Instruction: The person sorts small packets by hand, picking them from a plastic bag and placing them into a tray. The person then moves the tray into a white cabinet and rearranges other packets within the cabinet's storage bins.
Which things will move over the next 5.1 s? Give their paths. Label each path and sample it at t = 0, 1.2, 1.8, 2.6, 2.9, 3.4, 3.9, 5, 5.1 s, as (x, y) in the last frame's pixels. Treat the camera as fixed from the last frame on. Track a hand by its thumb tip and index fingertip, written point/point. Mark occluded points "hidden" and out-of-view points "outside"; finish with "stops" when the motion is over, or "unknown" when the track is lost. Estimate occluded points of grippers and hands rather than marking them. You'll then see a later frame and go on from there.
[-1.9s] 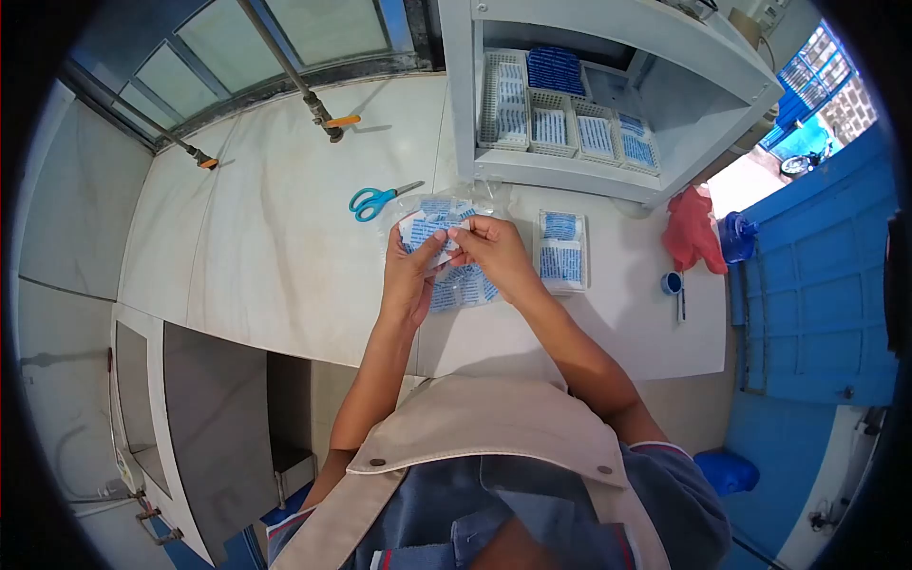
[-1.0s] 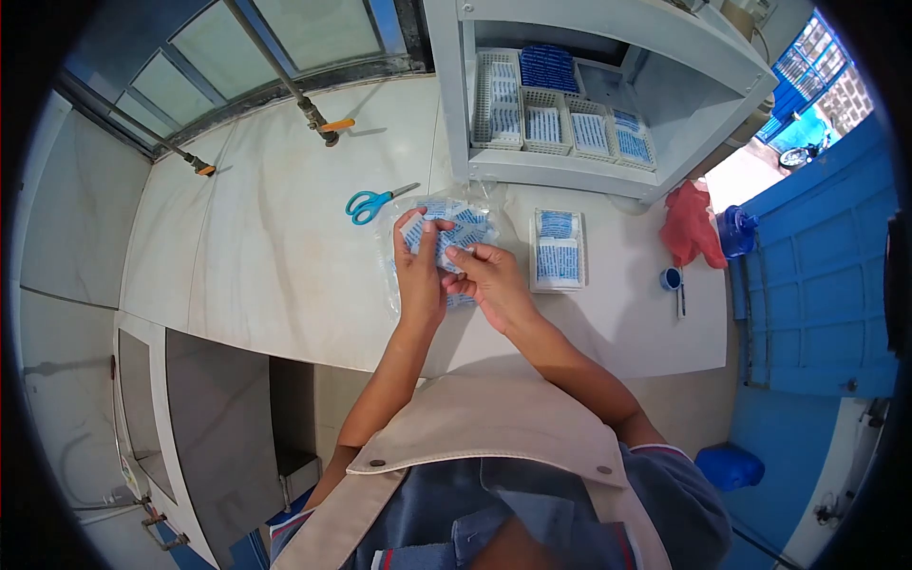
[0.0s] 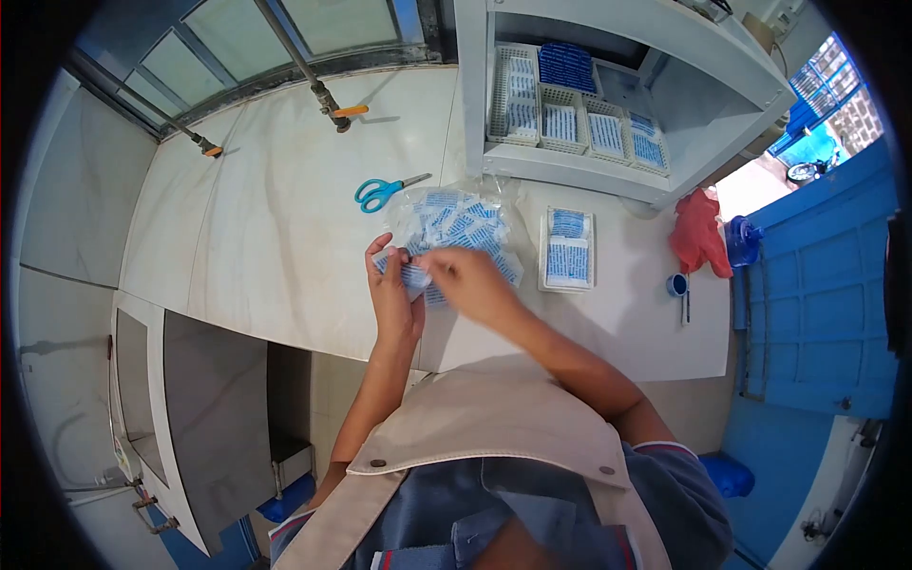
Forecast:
stack of small blue-and-white packets: (408, 272) (412, 265) (409, 258) (395, 264) (414, 235) (426, 246) (428, 241) (398, 264) (402, 259)
left hand: (379, 246)/(391, 234) (410, 235)/(423, 234) (385, 233)/(390, 226) (387, 233)/(390, 224) (440, 225)/(427, 211) (421, 219)/(418, 214) (415, 216)/(425, 200) (388, 232)/(388, 226) (403, 235)/(401, 225)
right hand: (428, 267)/(427, 265) (473, 220)/(472, 202) (430, 258)/(426, 247) (456, 239)/(463, 237) (457, 244)/(455, 219) (487, 215)/(477, 208) (435, 252)/(451, 251) (473, 252)/(462, 236) (470, 252)/(464, 235)

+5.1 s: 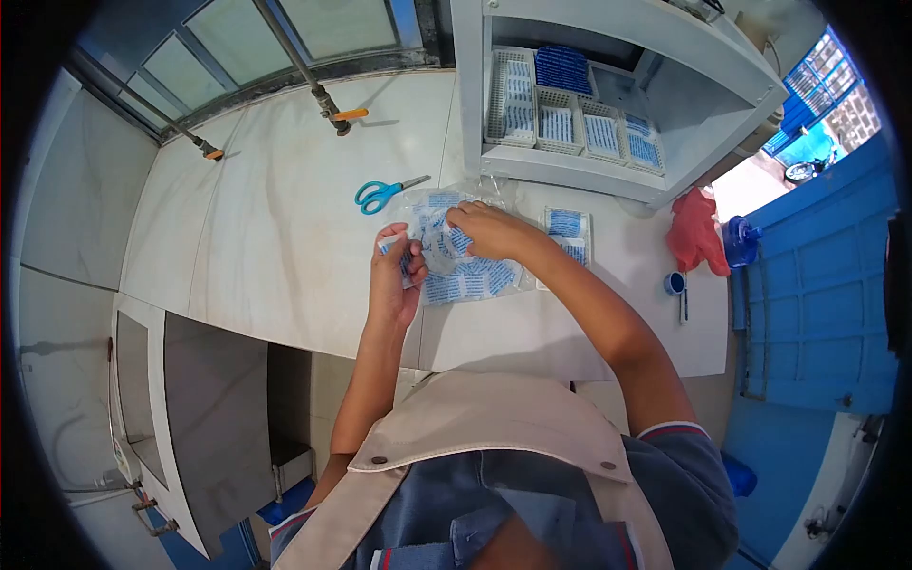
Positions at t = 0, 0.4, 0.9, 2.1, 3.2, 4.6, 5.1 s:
stack of small blue-and-white packets: (402, 258) (410, 244) (429, 259) (413, 241) (420, 240) (413, 266) (438, 246)
left hand: (402, 235)/(401, 225) (417, 237)/(420, 222) (407, 225)/(421, 216) (431, 229)/(430, 222) (435, 236)/(434, 223) (415, 235)/(418, 227) (413, 209)/(433, 211)
right hand: (468, 252)/(463, 236) (464, 243)/(466, 232) (434, 246)/(436, 226) (449, 224)/(451, 230) (454, 251)/(458, 230) (460, 244)/(456, 229) (476, 203)/(469, 211)

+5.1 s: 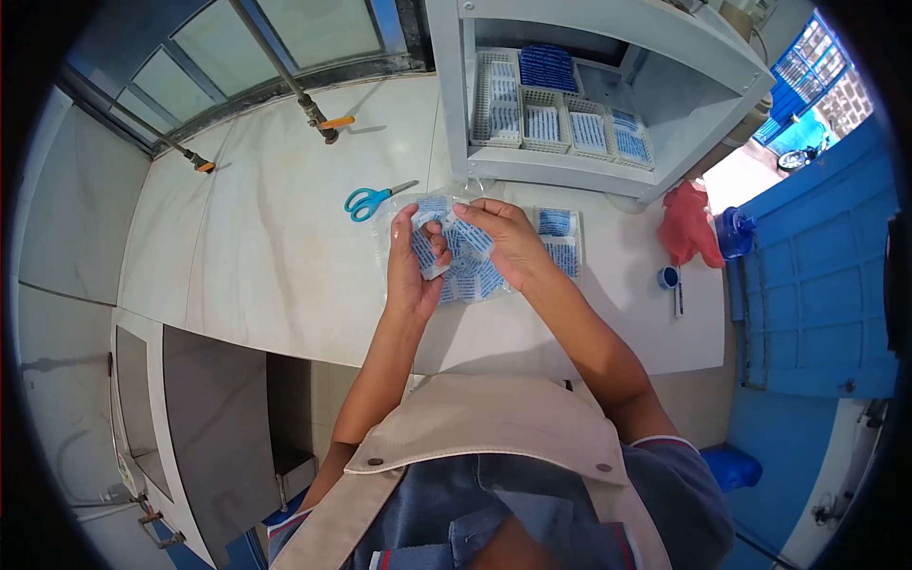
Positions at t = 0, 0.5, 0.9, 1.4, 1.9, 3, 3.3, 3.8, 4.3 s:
stack of small blue-and-white packets: (426, 251) (468, 247) (466, 231) (484, 240) (539, 235) (554, 205) (562, 221) stops
left hand: (400, 215)/(420, 216) (433, 207)/(462, 210) (441, 210)/(463, 211) (472, 196)/(481, 198) (532, 208)/(537, 191) (547, 203)/(544, 193) (554, 217)/(555, 210) (543, 227)/(550, 223) (544, 235)/(551, 215)
right hand: (462, 206)/(456, 214) (480, 208)/(473, 203) (482, 223)/(491, 224) (503, 245)/(502, 230) (540, 237)/(538, 213) (563, 244)/(562, 229) (571, 246)/(568, 234) (577, 233)/(575, 218) (575, 234)/(569, 217)

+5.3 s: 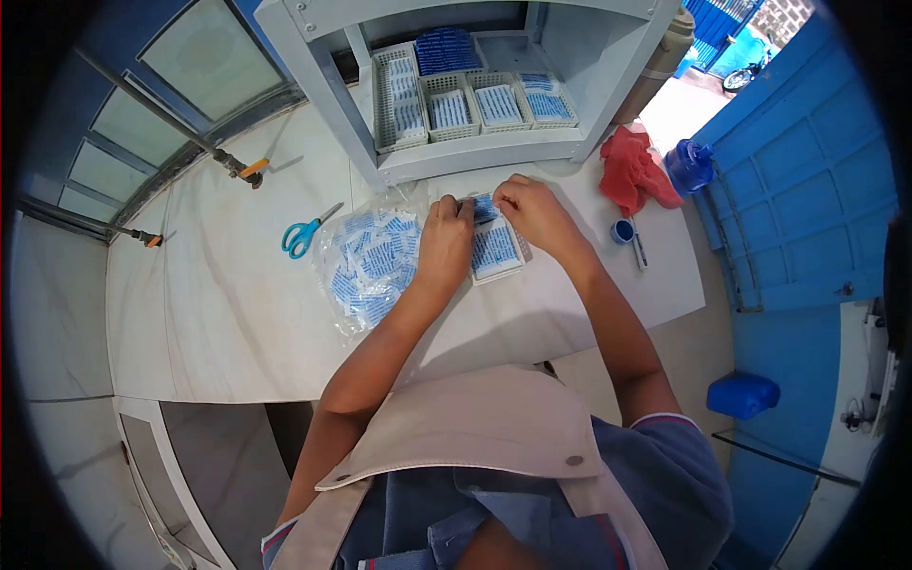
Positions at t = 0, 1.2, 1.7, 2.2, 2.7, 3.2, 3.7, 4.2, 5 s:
left hand: (464, 223)/(470, 197) (466, 223)/(468, 214) (466, 226)/(473, 212) (473, 240)/(465, 210) (458, 218)/(458, 210) (455, 216)/(456, 211) (466, 215)/(466, 215) (473, 237)/(475, 210) (455, 211)/(458, 202)
right hand: (501, 201)/(499, 194) (502, 213)/(491, 208) (499, 221)/(491, 213) (500, 222)/(489, 200) (498, 224)/(488, 218) (499, 217)/(492, 212) (508, 202)/(498, 201) (504, 215)/(490, 203) (496, 196)/(494, 194)

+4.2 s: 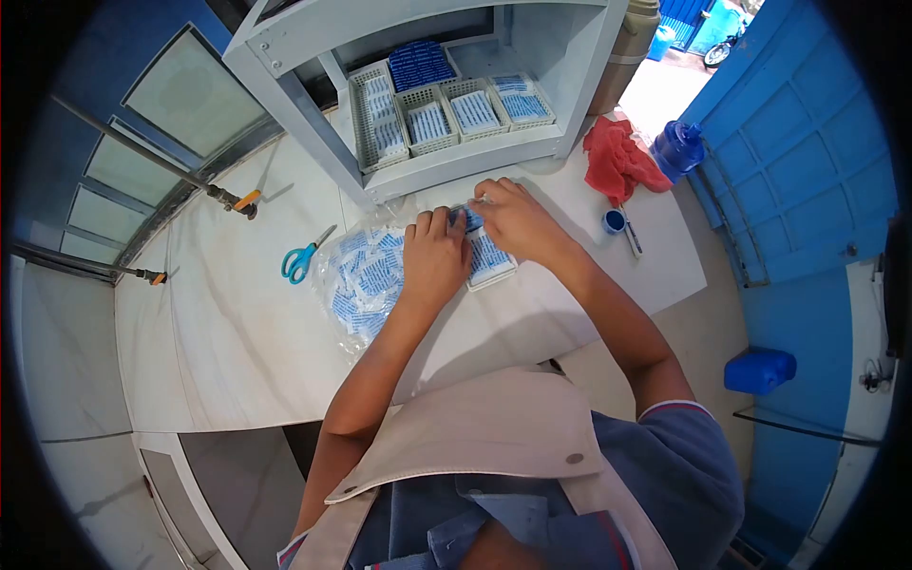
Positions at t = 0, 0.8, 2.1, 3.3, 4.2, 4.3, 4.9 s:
small bunch of blue-and-white packets: hidden hidden (365, 278) (347, 287) (307, 308) (313, 310) (331, 314)
left hand: (462, 245)/(461, 218) (442, 221)/(444, 212) (376, 299)/(350, 278) (341, 289)/(336, 280) (309, 309)/(306, 292) (313, 310)/(302, 287) (333, 307)/(318, 285)
right hand: (490, 220)/(476, 209) (480, 202)/(479, 200) (386, 278)/(379, 271) (367, 284)/(357, 254) (376, 281)/(370, 276) (380, 283)/(375, 273) (381, 275)/(375, 253)

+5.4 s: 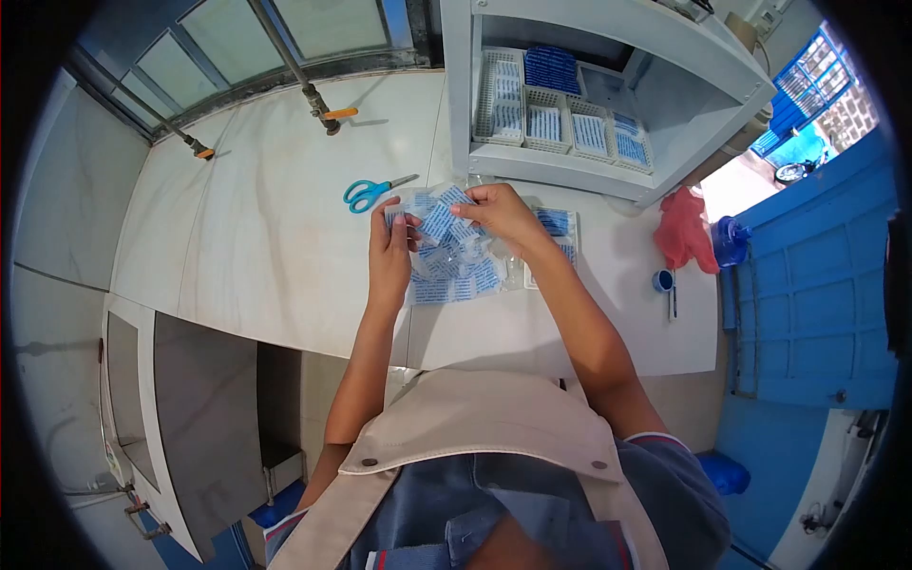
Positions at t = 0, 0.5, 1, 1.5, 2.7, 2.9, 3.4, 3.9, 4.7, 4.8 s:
small bunch of blue-and-white packets: (400, 222) (421, 215) (414, 225) (425, 220) (541, 247) (553, 252) (557, 254) (558, 254) (552, 249) (552, 249)
left hand: (398, 214)/(400, 199) (422, 211)/(423, 202) (413, 219)/(413, 209) (424, 220)/(421, 209) (522, 231)/(523, 208) (528, 249)/(538, 228) (539, 273)/(553, 249) (544, 259)/(554, 236) (430, 251)/(435, 231) (407, 262)/(408, 234)
right hand: (450, 212)/(451, 214) (442, 183)/(434, 193) (430, 226)/(424, 236) (435, 228)/(437, 221) (547, 252)/(554, 255) (561, 258)/(568, 262) (569, 261)/(574, 268) (571, 260)/(578, 247) (555, 286)/(549, 271) (551, 283)/(547, 271)

